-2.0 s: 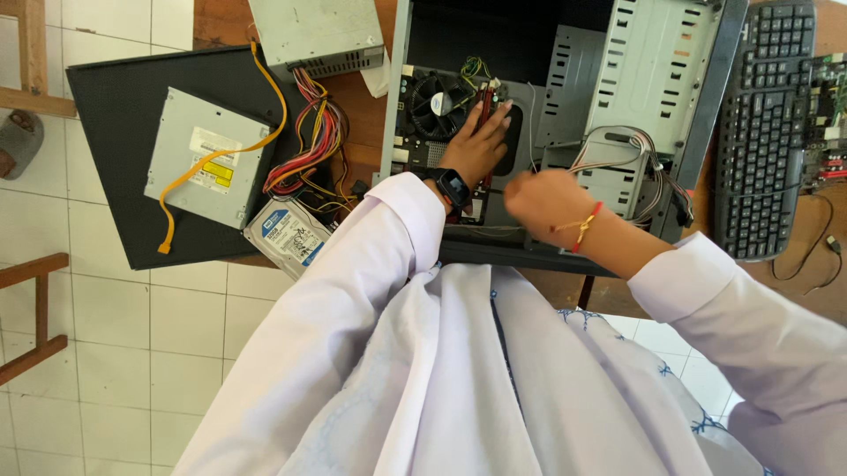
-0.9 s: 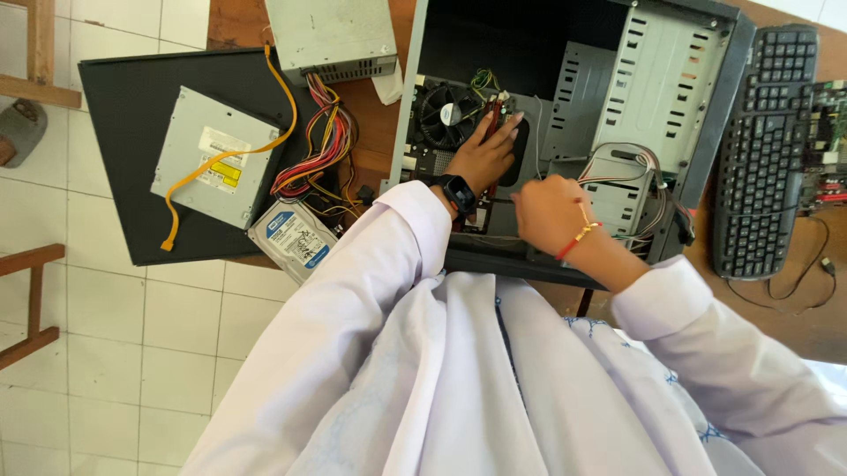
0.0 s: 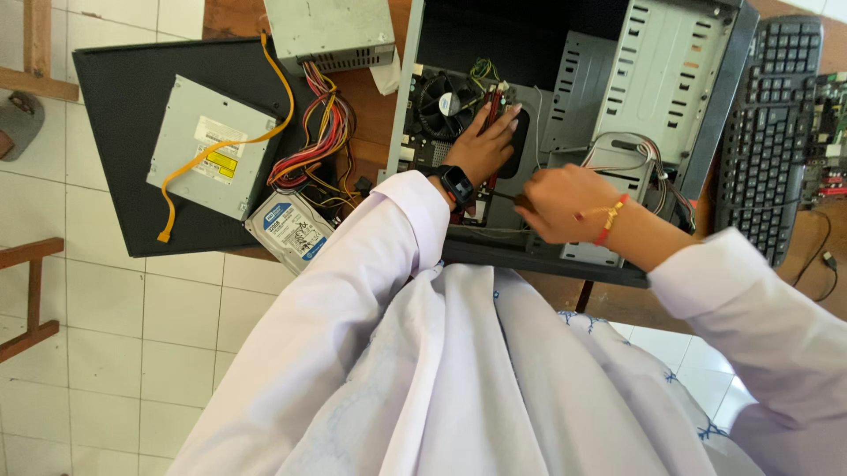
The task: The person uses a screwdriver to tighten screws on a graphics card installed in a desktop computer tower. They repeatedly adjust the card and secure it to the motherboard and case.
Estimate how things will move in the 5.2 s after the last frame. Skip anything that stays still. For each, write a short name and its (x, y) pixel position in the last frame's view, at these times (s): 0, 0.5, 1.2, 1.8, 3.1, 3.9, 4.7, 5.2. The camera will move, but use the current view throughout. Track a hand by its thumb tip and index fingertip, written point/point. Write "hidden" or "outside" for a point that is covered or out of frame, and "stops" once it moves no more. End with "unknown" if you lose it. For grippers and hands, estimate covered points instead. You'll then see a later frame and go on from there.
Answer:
black screwdriver: (516, 200) (506, 184) (515, 198) (507, 194) stops
right hand: (523, 211)/(544, 207) (519, 182)/(536, 164) (535, 203)/(537, 206) (528, 199)/(527, 189) (528, 195)/(527, 198) (528, 183)/(540, 191) (523, 200)/(524, 196) (518, 215)/(520, 172)

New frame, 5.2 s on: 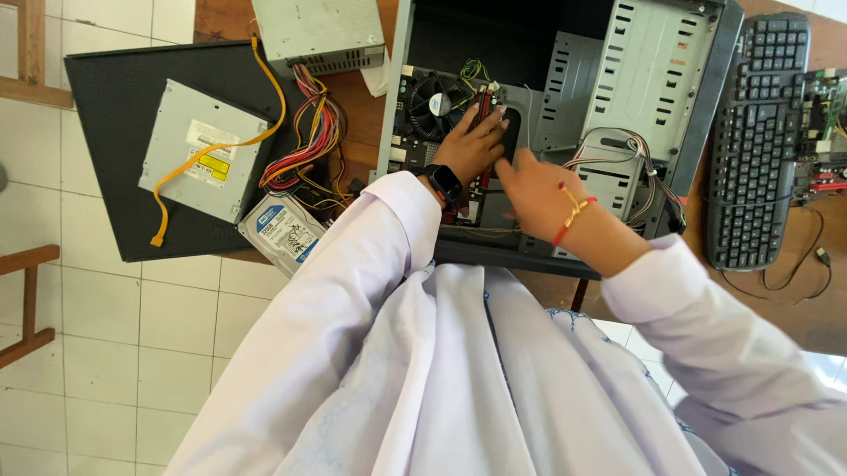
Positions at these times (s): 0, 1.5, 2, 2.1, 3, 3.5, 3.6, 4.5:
right hand: (509, 214)/(509, 172) (513, 206)/(517, 202) (514, 205)/(523, 207) (510, 199)/(522, 194) (515, 205)/(520, 205) (521, 216)/(507, 167) (529, 209)/(504, 170) (508, 202)/(519, 207)

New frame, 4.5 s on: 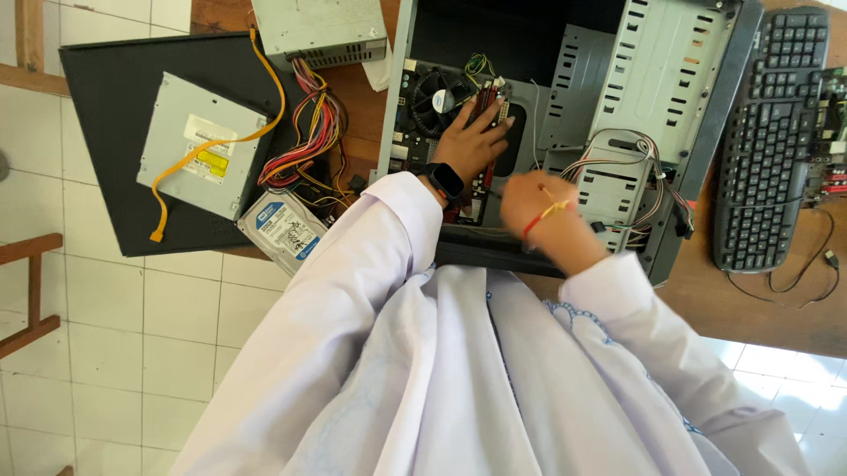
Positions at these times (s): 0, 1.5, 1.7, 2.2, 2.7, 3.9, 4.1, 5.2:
right hand: (511, 203)/(523, 208) (530, 228)/(524, 187) (531, 206)/(526, 199) (504, 201)/(515, 206) (525, 221)/(523, 172) (526, 193)/(517, 179) (517, 210)/(522, 209) (537, 209)/(528, 177)

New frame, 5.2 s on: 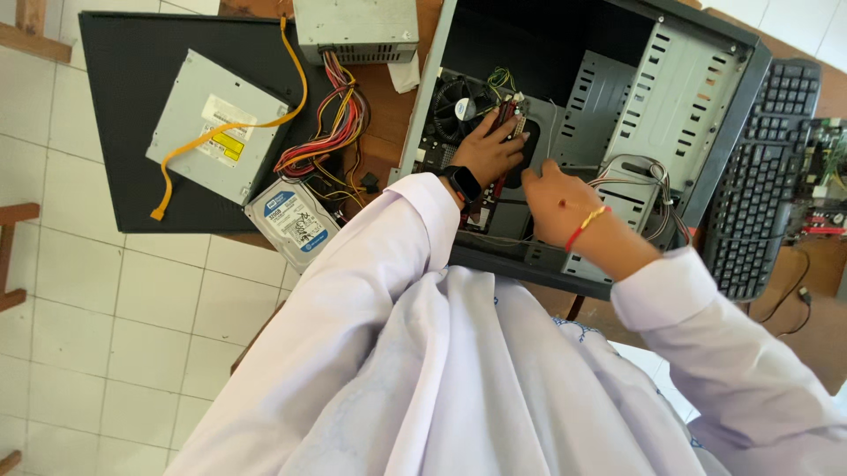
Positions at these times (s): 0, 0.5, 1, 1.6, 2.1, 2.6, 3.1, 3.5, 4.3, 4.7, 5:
left hand: (514, 150)/(518, 152) (517, 140)/(516, 147) (526, 147)/(519, 146) (518, 157)/(517, 164) (521, 149)/(531, 143) (519, 149)/(534, 137) (524, 138)/(529, 134) (523, 133)/(526, 131) (518, 148)/(539, 131) (515, 146)/(541, 129) (518, 144)/(537, 134)
right hand: (547, 220)/(540, 188) (534, 226)/(544, 219) (526, 222)/(547, 213) (533, 220)/(549, 229) (530, 216)/(534, 222) (527, 207)/(521, 207) (527, 215)/(548, 221) (524, 224)/(534, 226) (524, 203)/(565, 235) (525, 197)/(547, 214) (526, 224)/(529, 231)

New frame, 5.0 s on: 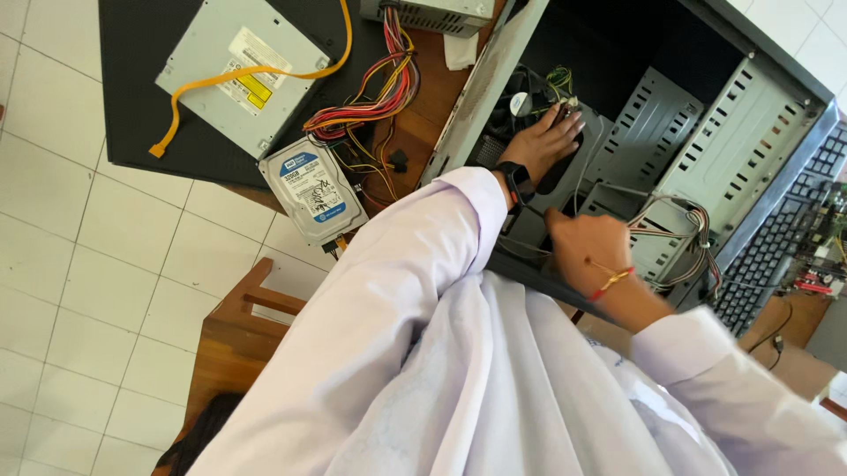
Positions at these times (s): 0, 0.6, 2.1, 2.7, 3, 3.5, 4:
left hand: (558, 149)/(581, 143) (574, 148)/(587, 141) (558, 157)/(585, 144) (548, 153)/(583, 144) (552, 151)/(583, 143) (543, 159)/(579, 146) (549, 153)/(579, 142)
right hand: (562, 237)/(563, 246) (566, 192)/(562, 195) (562, 194)/(559, 195) (568, 216)/(577, 222) (567, 223)/(562, 232) (540, 215)/(542, 217) (563, 225)/(569, 234)

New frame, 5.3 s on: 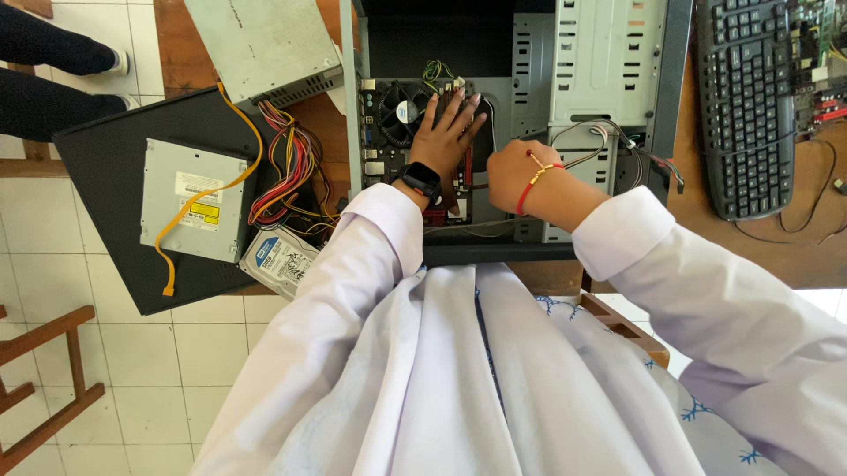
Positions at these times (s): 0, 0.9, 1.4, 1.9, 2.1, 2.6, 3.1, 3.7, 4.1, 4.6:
black screwdriver: (483, 186) (471, 180) (497, 167) (515, 192) (516, 191) (507, 200) (496, 202) (493, 200) (493, 199) (472, 187)
left hand: (472, 133)/(485, 113) (469, 135)/(486, 113) (459, 168)/(478, 148) (446, 198)/(480, 155) (458, 162)/(479, 154) (481, 163)/(485, 163) (463, 160)/(481, 157) (467, 156)/(483, 152) (463, 158)/(481, 153) (472, 159)/(478, 158)
right hand: (496, 180)/(509, 182) (496, 179)/(488, 178) (506, 171)/(532, 170) (524, 202)/(538, 208) (525, 201)/(538, 206) (516, 212)/(526, 210) (502, 209)/(521, 219) (499, 206)/(516, 213) (500, 206)/(515, 212) (495, 197)/(492, 199)

